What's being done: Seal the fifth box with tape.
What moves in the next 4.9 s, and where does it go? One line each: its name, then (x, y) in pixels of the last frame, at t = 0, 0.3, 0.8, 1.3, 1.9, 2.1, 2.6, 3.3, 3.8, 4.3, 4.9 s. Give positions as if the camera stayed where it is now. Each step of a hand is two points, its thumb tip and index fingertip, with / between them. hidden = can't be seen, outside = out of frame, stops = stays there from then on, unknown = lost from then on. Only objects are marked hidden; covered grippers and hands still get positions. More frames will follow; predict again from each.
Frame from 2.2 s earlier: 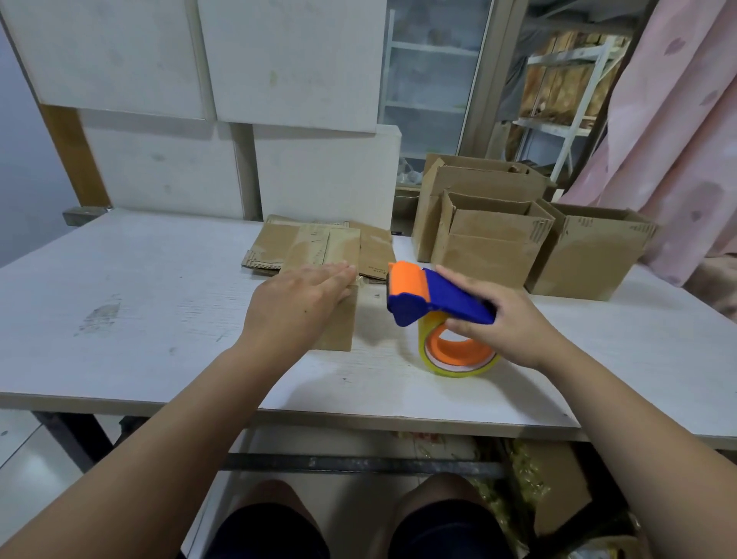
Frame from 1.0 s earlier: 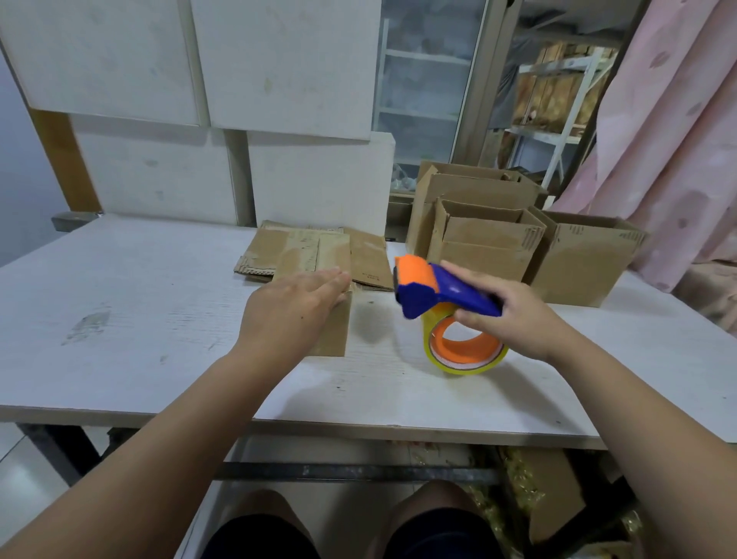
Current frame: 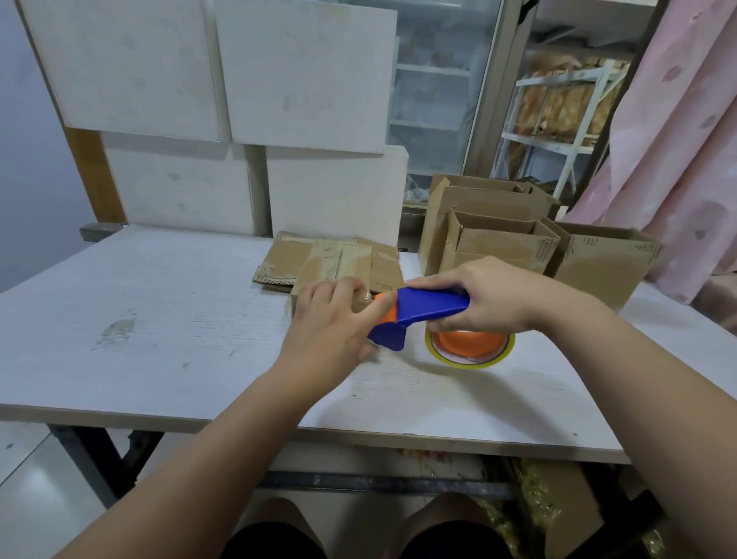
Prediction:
blue and orange tape dispenser: (447, 323) (444, 309) (446, 347) (447, 362) (459, 350) (463, 338) (447, 322) stops
small brown cardboard box: (334, 282) (332, 282) (332, 284) (334, 287) (335, 286) (336, 286) (335, 290) (333, 287) (336, 293) (334, 303) (332, 303)
left hand: (366, 362)/(378, 298) (381, 344)/(374, 298) (395, 357)/(383, 323) (380, 323)/(354, 332) (382, 293)/(382, 265) (389, 317)/(393, 269) (335, 352)/(362, 331) (336, 347)/(366, 316) (357, 289)/(373, 241) (334, 287)/(334, 269) (296, 305)/(309, 287)
right hand: (425, 317)/(399, 275) (416, 301)/(390, 278) (428, 330)/(426, 339) (441, 344)/(419, 368) (461, 345)/(457, 356) (462, 337)/(453, 357) (441, 301)/(447, 321) (424, 276)/(406, 265) (376, 339)/(361, 300) (382, 306)/(356, 282) (376, 305)/(352, 283)

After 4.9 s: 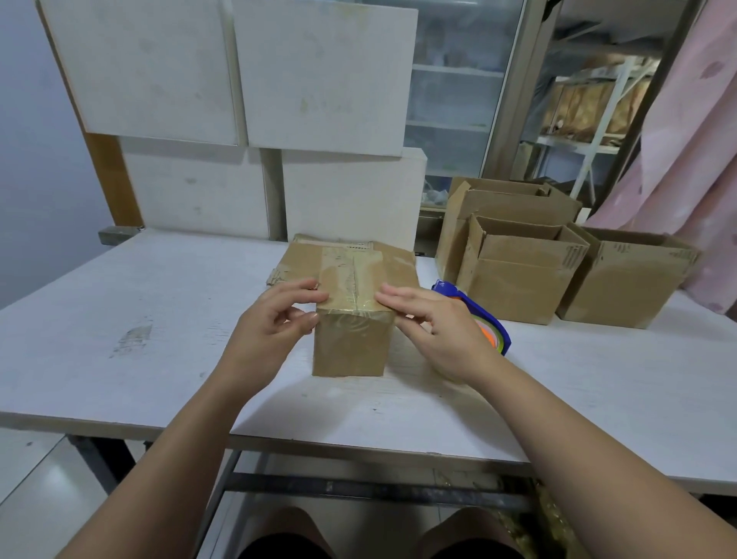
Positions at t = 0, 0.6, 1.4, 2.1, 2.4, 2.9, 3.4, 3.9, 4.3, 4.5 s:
small brown cardboard box: (352, 313) (350, 315) (352, 314) (352, 320) (354, 319) (352, 317) (351, 316) (329, 257) (388, 237) (392, 236)
left hand: (315, 315)/(329, 297) (327, 319)/(332, 307) (356, 293)/(359, 298) (352, 313)/(357, 295) (359, 311)/(357, 294) (340, 311)/(357, 290) (333, 317)/(345, 285) (295, 273)/(310, 246) (330, 265)/(326, 226) (395, 284)/(357, 231)
right hand: (398, 315)/(373, 293) (377, 318)/(371, 296) (370, 290)/(357, 286) (366, 317)/(361, 285) (368, 309)/(363, 291) (376, 316)/(367, 292) (377, 320)/(364, 293) (368, 294)/(385, 245) (401, 280)/(418, 241) (414, 297)/(445, 209)

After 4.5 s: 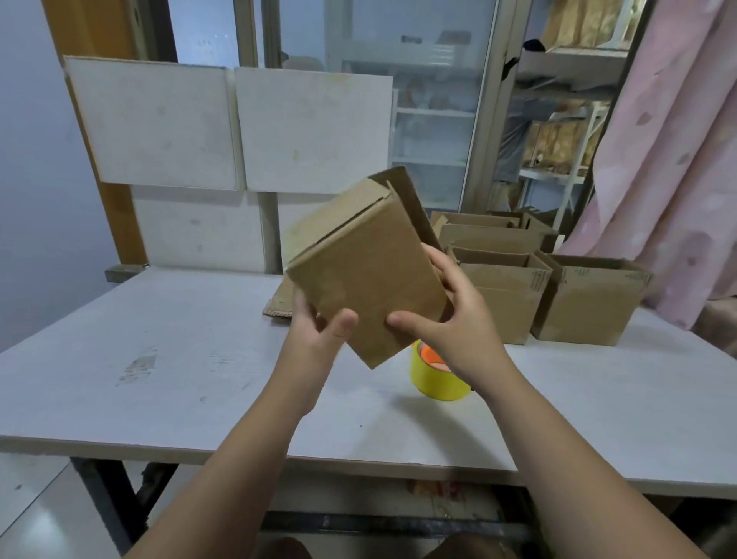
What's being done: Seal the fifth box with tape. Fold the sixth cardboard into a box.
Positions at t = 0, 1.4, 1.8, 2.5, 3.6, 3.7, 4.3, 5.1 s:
small brown cardboard box: (368, 267) (572, 359) (562, 349) (516, 327) (520, 321) stops
brown cardboard carton with torn flaps: (281, 302) (281, 302) (281, 302) (281, 302) (281, 302) (281, 302) (345, 306) (277, 288)
left hand: (365, 306)/(339, 264) (576, 359)/(567, 337) (554, 332)/(536, 306) (498, 304)/(475, 287) (272, 307)/(253, 298) (268, 311)/(242, 301) (281, 307)/(279, 307) (185, 330)/(189, 312)
right hand: (386, 318)/(412, 244) (607, 381)/(607, 340) (595, 367)/(591, 318) (550, 327)/(582, 290) (347, 329)/(342, 303) (343, 333)/(343, 304) (332, 326)/(344, 304) (332, 299)/(355, 286)

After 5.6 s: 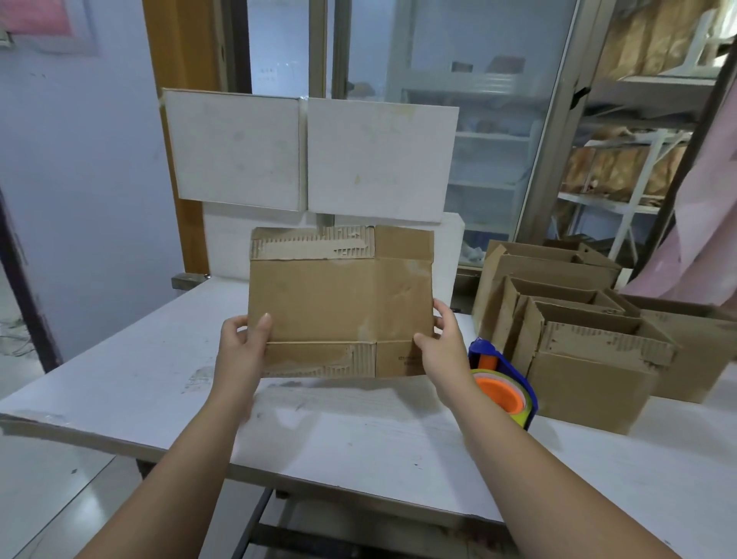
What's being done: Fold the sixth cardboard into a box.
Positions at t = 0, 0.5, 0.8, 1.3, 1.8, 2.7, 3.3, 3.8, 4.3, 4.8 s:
brown cardboard carton with torn flaps: (341, 302) (363, 328) (361, 348) (378, 371) (379, 379) (360, 327) (383, 318) (362, 331) (359, 362) (371, 370)
left hand: (265, 309)/(257, 312) (292, 302)/(289, 262) (306, 289)/(297, 269) (304, 293)/(324, 326) (318, 324)/(299, 268) (274, 274)/(263, 256) (322, 313)/(349, 335) (302, 344)/(293, 339) (285, 376)/(309, 366) (336, 306)/(324, 332)
right hand: (419, 330)/(427, 299) (426, 327)/(439, 278) (426, 325)/(433, 291) (441, 330)/(427, 312) (440, 344)/(458, 278) (412, 315)/(402, 310) (332, 403)/(335, 419) (358, 338)/(442, 281) (402, 390)/(440, 295) (408, 393)/(440, 302)

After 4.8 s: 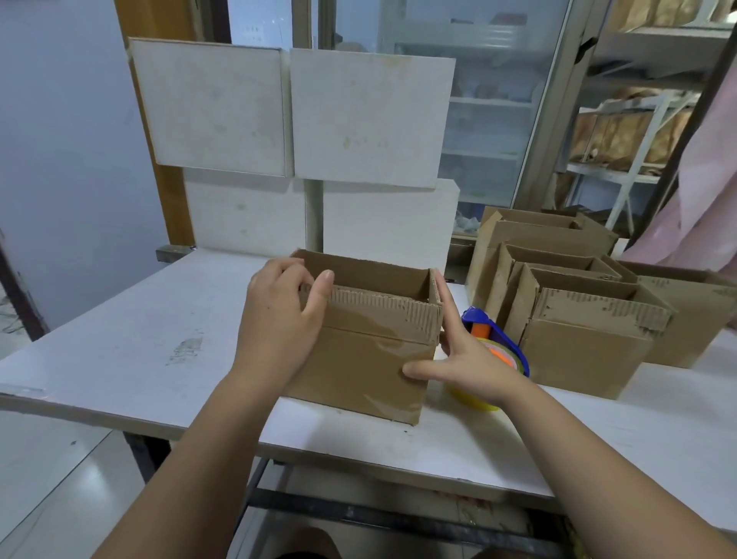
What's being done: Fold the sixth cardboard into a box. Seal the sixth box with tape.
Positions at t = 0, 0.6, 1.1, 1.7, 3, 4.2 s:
blue and orange tape dispenser: (500, 350) (500, 350) (500, 350) (500, 350) (484, 363) (504, 277)
brown cardboard carton with torn flaps: (359, 339) (364, 333) (359, 332) (361, 344) (362, 347) (408, 355)
left hand: (321, 272)/(310, 300) (335, 290)/(331, 261) (319, 289)/(303, 266) (319, 296)/(304, 265) (380, 300)/(371, 325) (428, 308)/(419, 328)
right hand: (397, 361)/(431, 268) (410, 287)/(397, 256) (412, 289)/(425, 252) (414, 265)/(403, 275) (497, 368)/(511, 371) (502, 270)/(486, 276)

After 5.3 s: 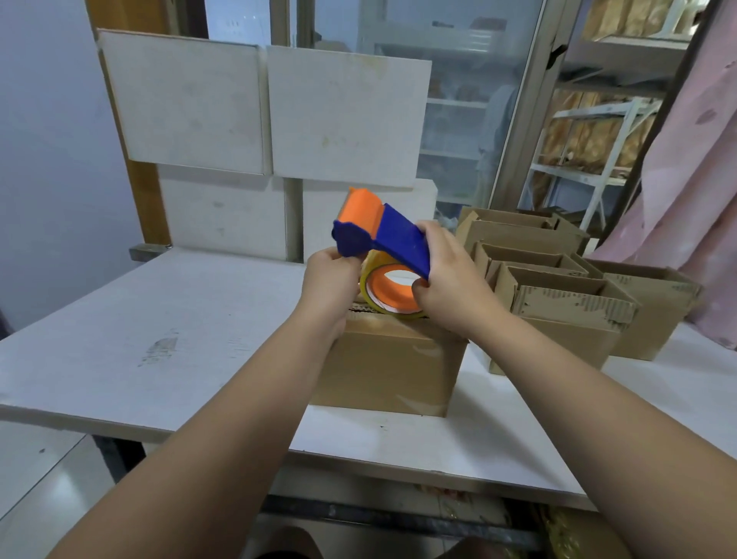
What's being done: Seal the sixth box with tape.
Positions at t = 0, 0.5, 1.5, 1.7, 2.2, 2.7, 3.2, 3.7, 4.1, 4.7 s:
blue and orange tape dispenser: (387, 254) (386, 252) (379, 260) (370, 264) (362, 261) (349, 258) (348, 259) (349, 260) (352, 259) (378, 272)
brown cardboard carton with torn flaps: (387, 357) (387, 357) (387, 357) (387, 357) (387, 357) (387, 357) (371, 362) (371, 362) (374, 362) (381, 363)
left hand: (361, 254)/(370, 256) (318, 274)/(321, 259) (318, 273)/(306, 263) (311, 275)/(302, 265) (297, 280)/(276, 255) (294, 303)/(282, 287) (302, 294)/(281, 277) (311, 301)/(308, 285) (329, 301)/(325, 268) (330, 305)/(336, 278)
right hand: (416, 279)/(409, 226) (408, 271)/(403, 221) (391, 269)/(399, 212) (371, 268)/(370, 209) (377, 251)/(376, 210) (366, 251)/(370, 211) (365, 252)/(370, 213) (366, 251)/(372, 211) (367, 249)/(373, 213) (371, 257)/(359, 225)

